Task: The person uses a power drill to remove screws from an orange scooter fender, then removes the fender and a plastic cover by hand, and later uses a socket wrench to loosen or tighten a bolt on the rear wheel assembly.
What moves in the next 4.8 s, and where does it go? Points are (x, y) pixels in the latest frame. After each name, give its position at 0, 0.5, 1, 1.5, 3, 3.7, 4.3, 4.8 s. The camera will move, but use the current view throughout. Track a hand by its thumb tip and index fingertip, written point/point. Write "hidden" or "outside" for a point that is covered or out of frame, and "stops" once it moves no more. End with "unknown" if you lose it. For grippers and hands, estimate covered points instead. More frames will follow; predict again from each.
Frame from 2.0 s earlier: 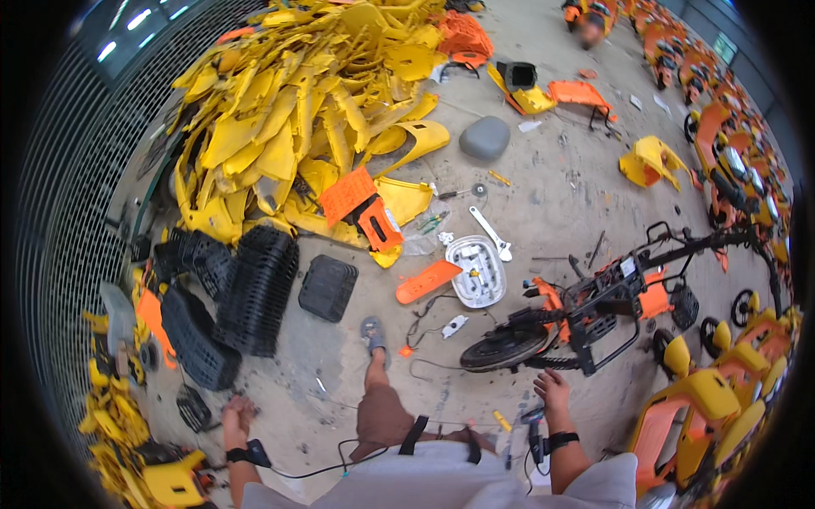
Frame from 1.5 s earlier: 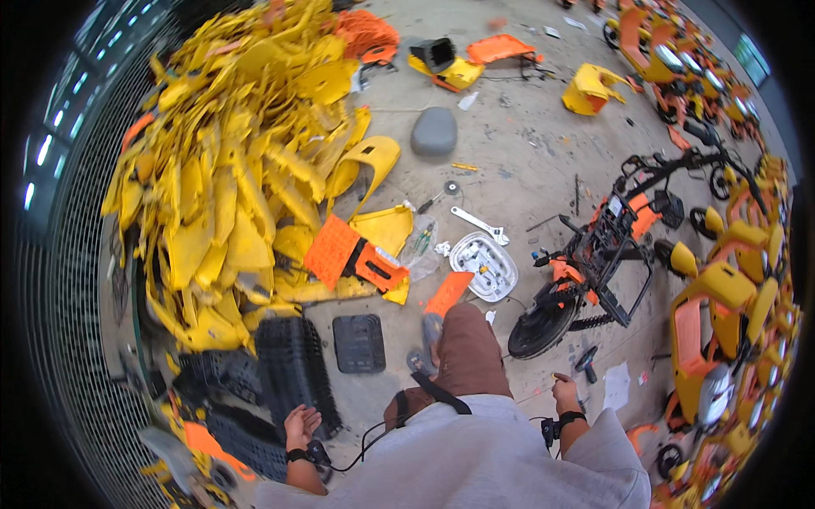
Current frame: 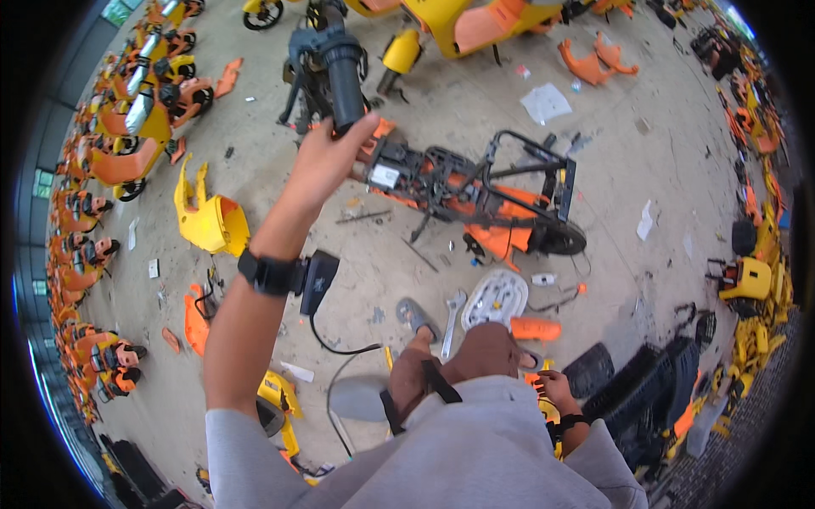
stripped black scooter frame: (427, 182) (431, 185) (448, 188) (485, 158) (472, 156) (470, 162) (469, 167) (461, 167)
left hand: (366, 122)/(354, 133) (353, 92)/(349, 91) (306, 95)/(314, 100) (462, 207)/(458, 207) (508, 203)/(501, 202) stops
right hand: (542, 374)/(539, 372) (491, 423)/(488, 417) (511, 402)/(506, 399) (509, 266)/(512, 262) (496, 258)/(495, 254) (480, 260)/(484, 255) (473, 263)/(476, 257) (475, 256)/(477, 252)

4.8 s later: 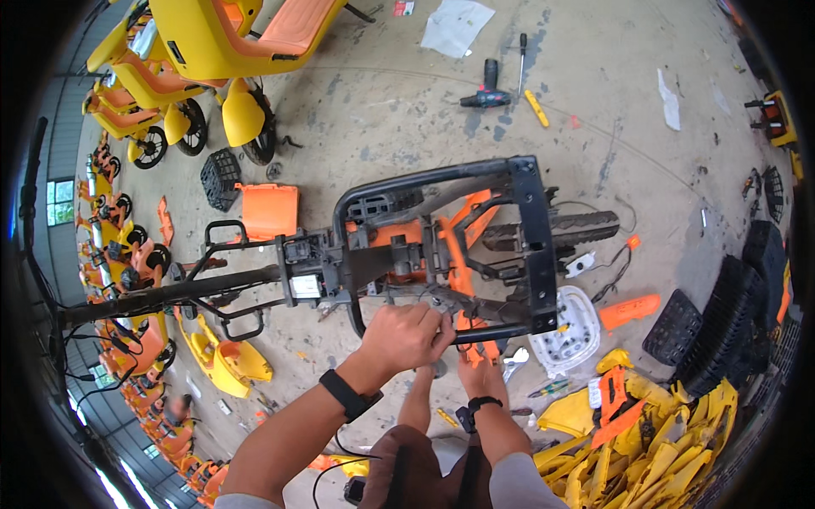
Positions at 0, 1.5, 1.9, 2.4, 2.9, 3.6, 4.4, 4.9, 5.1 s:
orange plastic cover with prongs: (463, 282) (546, 433) (534, 414) stops
left hand: (443, 319)/(426, 329) (436, 300)/(416, 310) (446, 304)/(433, 301) (285, 380)/(289, 373) (279, 464)/(282, 464) (329, 501)/(331, 496) outside (244, 450)/(248, 445) (293, 462)/(297, 460)
right hand: (463, 339)/(466, 331) (522, 452)/(529, 449) (563, 459)/(559, 454) (600, 423)/(594, 423) (565, 423)/(569, 408) (472, 374)/(487, 373) (413, 356)/(430, 353) (309, 408)/(324, 389) unknown

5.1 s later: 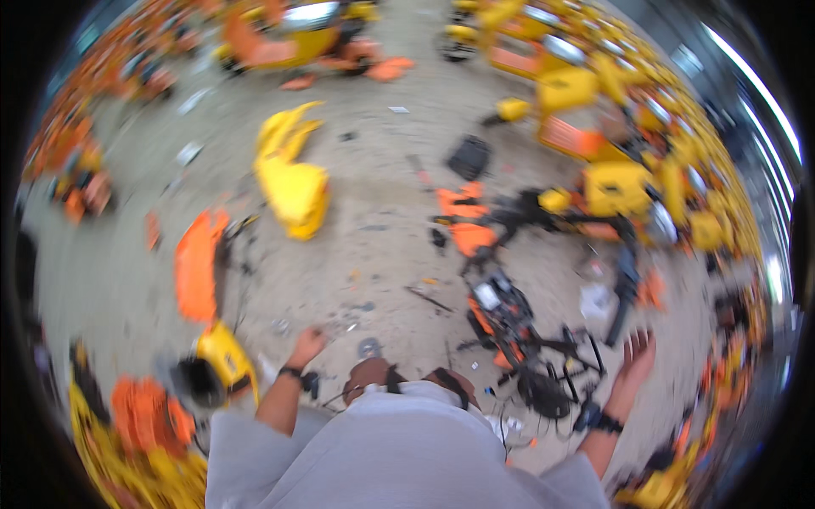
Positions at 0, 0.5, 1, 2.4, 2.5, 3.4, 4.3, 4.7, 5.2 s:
left hand: (315, 339)/(315, 339) (285, 373)/(287, 373) (290, 345)/(291, 347) (614, 291)/(608, 300) (610, 290)/(605, 300) (616, 306)/(611, 305) (614, 303)/(615, 305) (610, 300)/(609, 302) (605, 300)/(609, 304)
right hand: (645, 330)/(639, 320) (620, 301)/(602, 304) (619, 315)/(600, 317) (469, 466)/(464, 465) (478, 466)/(473, 465) (465, 466)/(459, 465) (468, 465)/(462, 464) (479, 466)/(474, 465) (491, 469)/(487, 467)

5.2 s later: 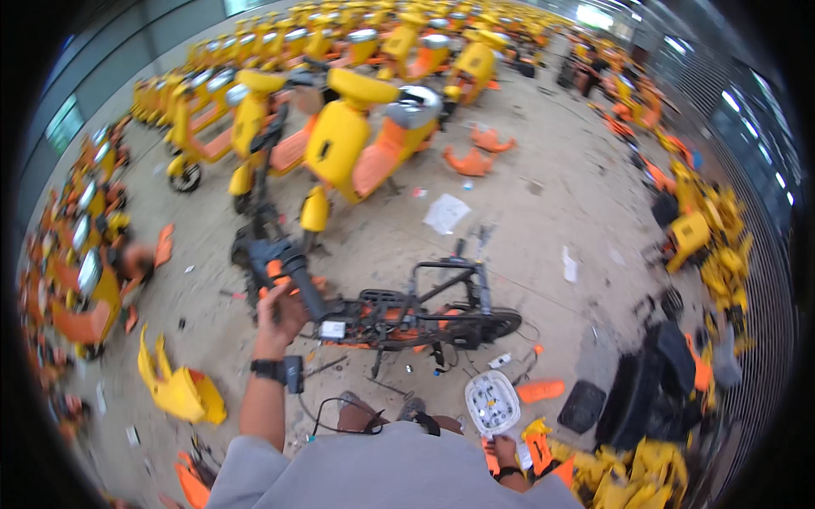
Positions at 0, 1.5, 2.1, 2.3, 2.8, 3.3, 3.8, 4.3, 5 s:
left hand: (278, 286)/(299, 277) (300, 286)/(291, 304) (293, 277)/(296, 297) (285, 271)/(286, 286) (269, 242)/(262, 249) (307, 291)/(302, 302) (254, 470)/(258, 471) (308, 496)/(310, 495) outside
right hand: (492, 435)/(489, 437) outside (462, 491)/(459, 491) (480, 494)/(476, 494) outside outside (509, 435)/(508, 436) (460, 392)/(461, 394) (454, 388)/(455, 389)

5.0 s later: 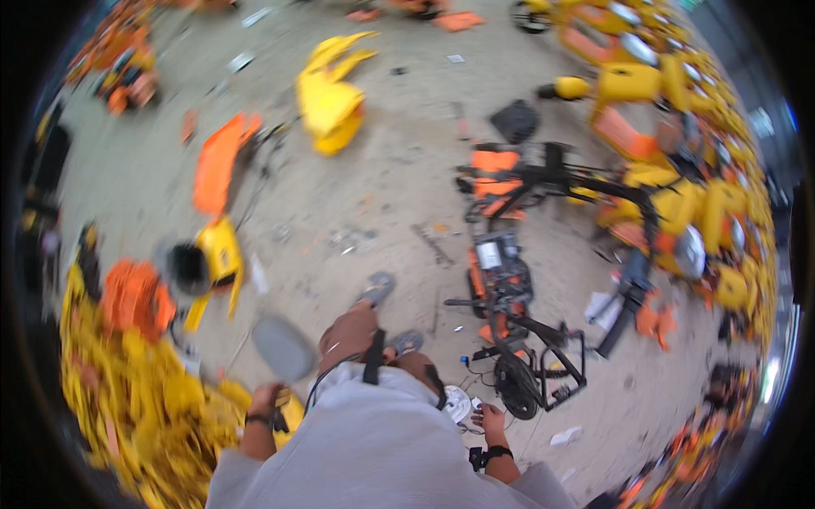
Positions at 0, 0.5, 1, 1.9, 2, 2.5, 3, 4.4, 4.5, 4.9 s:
left hand: (284, 381)/(289, 384) (294, 235)/(295, 242) (509, 222)/(518, 213) (587, 314)/(627, 333) (580, 316)/(623, 340) (590, 319)/(614, 356) (582, 317)/(615, 359) (624, 286)/(642, 280) (618, 272)/(640, 267) (599, 269)/(619, 258)
right hand: (484, 404)/(481, 403) (457, 398)/(454, 396) (356, 433)/(353, 428) (319, 391)/(318, 385) (322, 387)/(322, 381) (295, 328)/(295, 325) (296, 310)/(296, 309) (353, 459)/(353, 454) (360, 461)/(359, 456) (410, 493)/(407, 489)

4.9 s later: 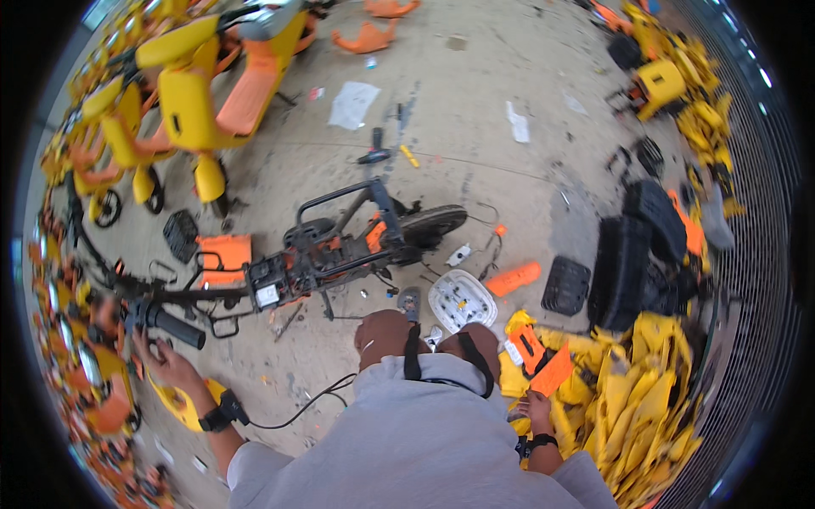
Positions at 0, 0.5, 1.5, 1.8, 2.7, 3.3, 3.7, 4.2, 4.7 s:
left hand: (158, 348)/(141, 336) (209, 373)/(200, 365) (439, 265)/(440, 269) (468, 260)/(469, 259) (561, 171)/(556, 170) (565, 164)/(560, 163) (552, 186)/(548, 184) (535, 192)/(532, 192) (494, 150)/(497, 149)
right hand: (530, 392)/(526, 392) (561, 320)/(557, 322) (618, 210)/(618, 213) (596, 135)/(595, 139) (443, 37)/(443, 41) (451, 38)/(451, 41) (444, 40)/(444, 44) (466, 41)/(467, 44) (447, 68)/(448, 70)

